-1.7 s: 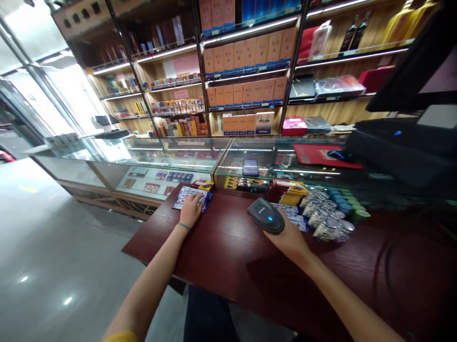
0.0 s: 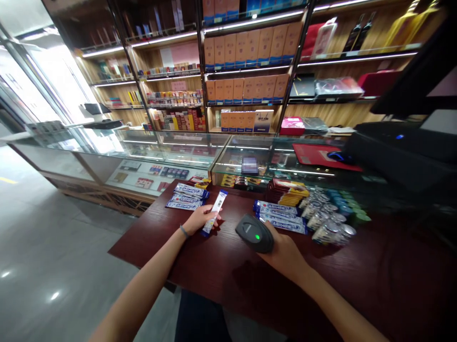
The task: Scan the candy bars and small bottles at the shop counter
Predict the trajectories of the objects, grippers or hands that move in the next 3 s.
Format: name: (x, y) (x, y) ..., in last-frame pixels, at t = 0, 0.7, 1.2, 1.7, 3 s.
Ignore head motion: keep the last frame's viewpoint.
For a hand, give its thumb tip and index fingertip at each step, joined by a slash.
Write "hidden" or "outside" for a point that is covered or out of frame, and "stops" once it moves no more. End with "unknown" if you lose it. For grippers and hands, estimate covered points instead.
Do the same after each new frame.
dark gray barcode scanner: (255, 234) (318, 202) (323, 202) (329, 202) (262, 226)
blue and white candy bar: (215, 213) (260, 204) (300, 210) (292, 208) (279, 210)
blue and white candy bar: (183, 205) (183, 205) (183, 205) (183, 205) (197, 205)
left hand: (220, 213)/(221, 211) (248, 209)/(250, 202) (275, 210)/(283, 208) (266, 206)/(272, 202) (197, 206)/(197, 209)
right hand: (257, 245)/(258, 231) (308, 212)/(316, 198) unknown

